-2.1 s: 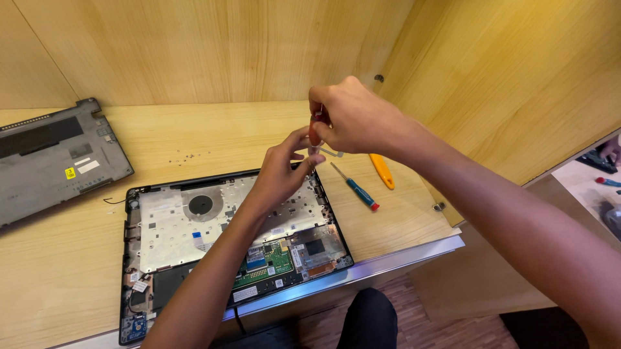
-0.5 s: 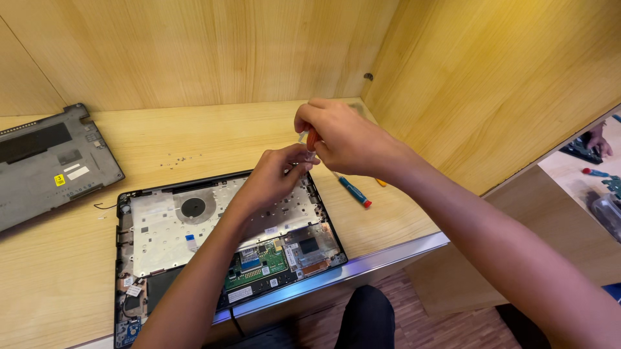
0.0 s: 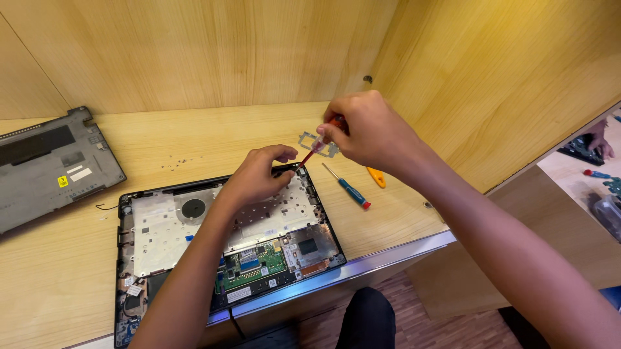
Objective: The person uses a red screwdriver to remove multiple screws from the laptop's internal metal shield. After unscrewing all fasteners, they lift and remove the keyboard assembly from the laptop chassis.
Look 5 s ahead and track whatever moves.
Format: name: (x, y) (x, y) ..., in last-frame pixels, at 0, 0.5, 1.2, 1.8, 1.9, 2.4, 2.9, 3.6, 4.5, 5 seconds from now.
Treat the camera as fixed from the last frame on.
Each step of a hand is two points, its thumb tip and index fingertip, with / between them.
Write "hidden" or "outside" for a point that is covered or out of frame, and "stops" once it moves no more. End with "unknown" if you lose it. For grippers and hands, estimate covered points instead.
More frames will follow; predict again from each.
red screwdriver: (321, 142) (332, 136) (354, 172) (326, 173) (336, 180) (356, 195) (356, 201) (340, 249) (321, 260) (318, 260)
silver metal-backed keyboard assembly: (238, 221) (238, 221) (238, 221) (238, 221) (238, 221) (238, 221) (231, 217) (224, 214) (231, 220) (231, 220)
left hand: (290, 176)/(296, 157) (264, 165)/(265, 169) (175, 169)/(174, 165) (231, 186)/(231, 180) (235, 189)/(235, 179) (241, 202)/(237, 180) (272, 242)/(253, 192) (273, 229)/(257, 202) (245, 236)/(234, 229) (208, 254)/(209, 251)
right hand: (324, 131)/(331, 129) (341, 125)/(342, 119) (367, 171)/(371, 166) (340, 171)/(331, 166) (339, 182)/(344, 178) (357, 195)/(365, 194) (358, 195)/(362, 209) (342, 253)/(347, 249) (327, 268)/(327, 257) (327, 266)/(326, 257)

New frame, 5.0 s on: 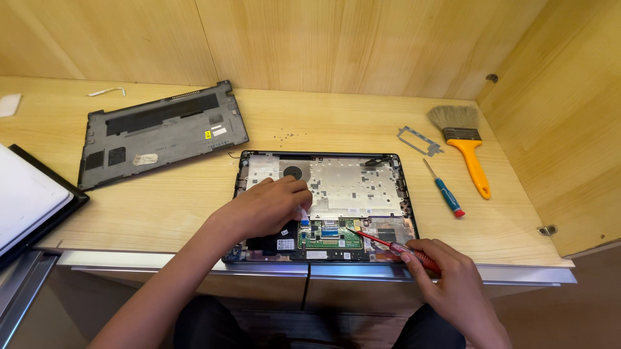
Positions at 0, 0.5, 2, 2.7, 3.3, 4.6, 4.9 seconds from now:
red screwdriver: (398, 249) (398, 250) (376, 188) (375, 223) (391, 156) (364, 132) (365, 132)
left hand: (300, 215)/(301, 213) (286, 210)/(295, 216) (293, 245)/(291, 242) (292, 244)/(293, 242) (306, 173)/(310, 163) (319, 174)/(336, 160) (319, 174)/(334, 160)
right hand: (406, 257)/(406, 249) (406, 258)/(406, 251) (372, 220)/(384, 186) (375, 218)/(387, 206) (399, 159)/(408, 149) (368, 135)/(375, 127) (368, 136)/(373, 129)

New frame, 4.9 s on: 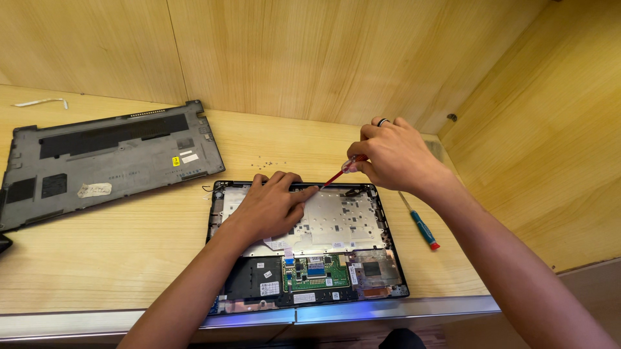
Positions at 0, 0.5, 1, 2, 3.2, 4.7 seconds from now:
red screwdriver: (349, 166) (348, 166) (334, 167) (334, 167) (329, 147) (363, 148)
left hand: (301, 206)/(315, 191) (300, 206)/(316, 191) (300, 208)/(315, 191) (301, 208)/(314, 193) (341, 161)/(327, 153) (313, 189)/(321, 172)
right hand: (352, 170)/(357, 163) (351, 170)/(355, 161) (342, 161)/(346, 159) (342, 160)/(346, 157) (326, 141)/(330, 134) (369, 129)/(365, 123)

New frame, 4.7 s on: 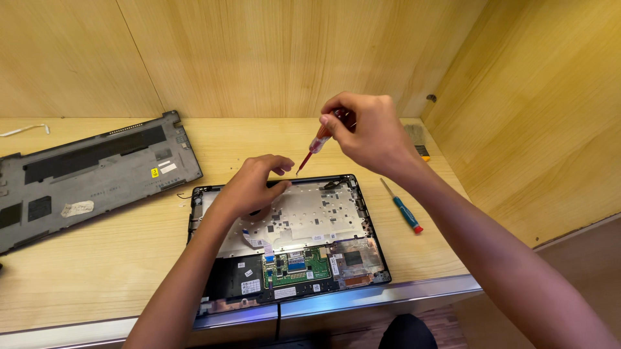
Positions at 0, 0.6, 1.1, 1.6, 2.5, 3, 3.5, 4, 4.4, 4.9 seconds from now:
red screwdriver: (320, 142) (365, 142) (374, 141) (399, 176) (364, 160) (348, 158) (343, 171) (347, 154) (348, 142) (347, 144)
left hand: (285, 187)/(292, 169) (254, 165)/(246, 165) (302, 184)/(294, 171) (323, 166)/(325, 164) (322, 169)/(326, 167) (322, 170)/(325, 168) (335, 174)/(343, 153) (360, 172)/(352, 152) (356, 158)/(351, 144) (357, 156)/(362, 138)
right hand: (323, 122)/(319, 116) (377, 123)/(376, 119) (393, 125)/(393, 124) (403, 174)/(404, 168) (366, 160)/(370, 153) (356, 152)/(361, 156) (354, 161)/(340, 158) (345, 141)/(357, 138) (336, 131)/(361, 125) (349, 138)/(350, 130)

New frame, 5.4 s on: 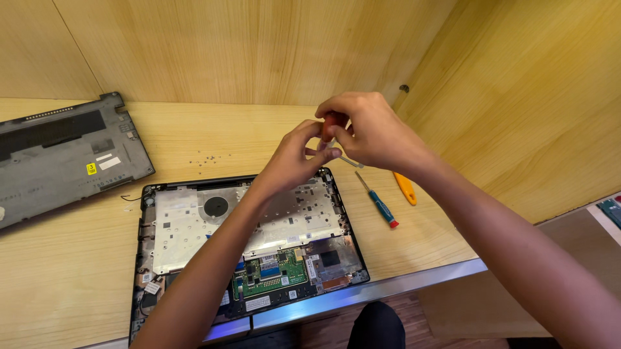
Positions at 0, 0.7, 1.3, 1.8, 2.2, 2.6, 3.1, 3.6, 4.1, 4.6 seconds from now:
red screwdriver: (328, 133) (349, 123) (342, 127) (326, 128) (330, 150) (341, 165) (323, 153) (318, 151) (314, 152) (311, 149)
left hand: (340, 153)/(333, 140) (292, 170)/(297, 152) (263, 150)/(271, 148) (241, 144)/(247, 145) (204, 160)/(206, 159) (233, 147)/(233, 146) (270, 192)/(283, 181) stops
right hand: (330, 132)/(319, 118) (354, 104)/(365, 91) (358, 109)/(364, 103) (345, 112)/(351, 105) (357, 142)/(346, 142) (364, 164)/(343, 170) (331, 155)/(331, 144) (324, 150)/(325, 143) (320, 151)/(322, 143) (317, 149)/(320, 140)

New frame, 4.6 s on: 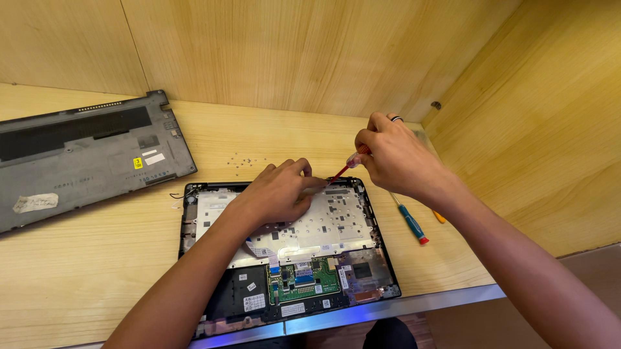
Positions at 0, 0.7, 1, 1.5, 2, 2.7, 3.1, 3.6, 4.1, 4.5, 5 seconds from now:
red screwdriver: (353, 161) (346, 160) (342, 163) (342, 167) (343, 149) (340, 148) (343, 144) (339, 145) (348, 142) (355, 143) (373, 147)
left hand: (307, 200)/(322, 188) (308, 201)/(319, 186) (306, 200)/(319, 186) (320, 193)/(328, 170) (345, 175)/(343, 163) (348, 157)/(343, 136) (355, 153)/(339, 156) (352, 148)/(339, 143) (354, 159)/(343, 154) (354, 163)/(350, 153) (311, 182)/(320, 157)
right hand: (359, 161)/(362, 152) (349, 161)/(348, 150) (342, 160)/(359, 152) (355, 165)/(345, 155) (330, 145)/(356, 123) (328, 149)/(350, 118) (342, 129)/(356, 123) (346, 132)/(353, 120) (349, 134)/(357, 117) (355, 145)/(353, 122) (389, 128)/(394, 107)

